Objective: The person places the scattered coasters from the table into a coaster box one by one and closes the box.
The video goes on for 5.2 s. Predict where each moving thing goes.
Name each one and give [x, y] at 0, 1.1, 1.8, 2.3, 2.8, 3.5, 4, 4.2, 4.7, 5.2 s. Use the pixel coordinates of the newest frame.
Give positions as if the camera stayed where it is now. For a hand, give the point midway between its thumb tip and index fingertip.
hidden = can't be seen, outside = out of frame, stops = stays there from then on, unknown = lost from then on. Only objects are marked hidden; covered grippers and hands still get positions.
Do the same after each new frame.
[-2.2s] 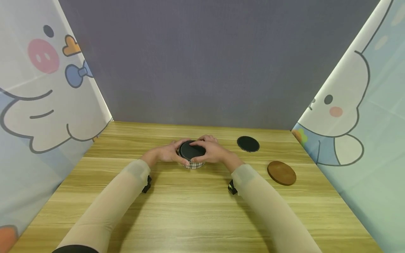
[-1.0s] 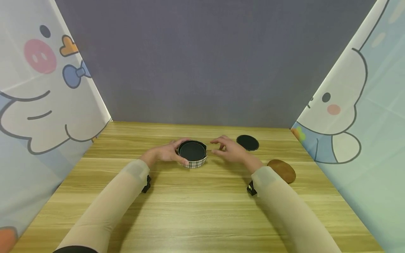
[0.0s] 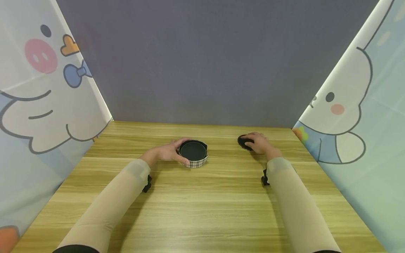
black round coaster: [247, 142] [244, 151] [238, 158] [238, 158] [228, 152] [203, 150] [193, 149] stops
right hand: [245, 140] [241, 152] [235, 159] [236, 162] [225, 155] [199, 154] [190, 153] stops

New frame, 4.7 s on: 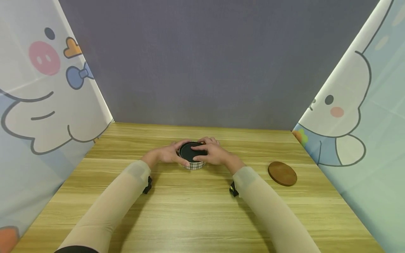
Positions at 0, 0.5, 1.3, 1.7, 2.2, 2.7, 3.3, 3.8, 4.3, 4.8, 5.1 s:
brown round lid: [282, 174] [282, 174] [282, 174] [282, 174] [282, 174] [283, 174] [282, 174] [263, 166] [239, 158] [217, 151] [207, 147]
right hand: [190, 155] [190, 155] [217, 160] [241, 164] [273, 169] [274, 169] [278, 177] [261, 168] [235, 158] [213, 153] [204, 149]

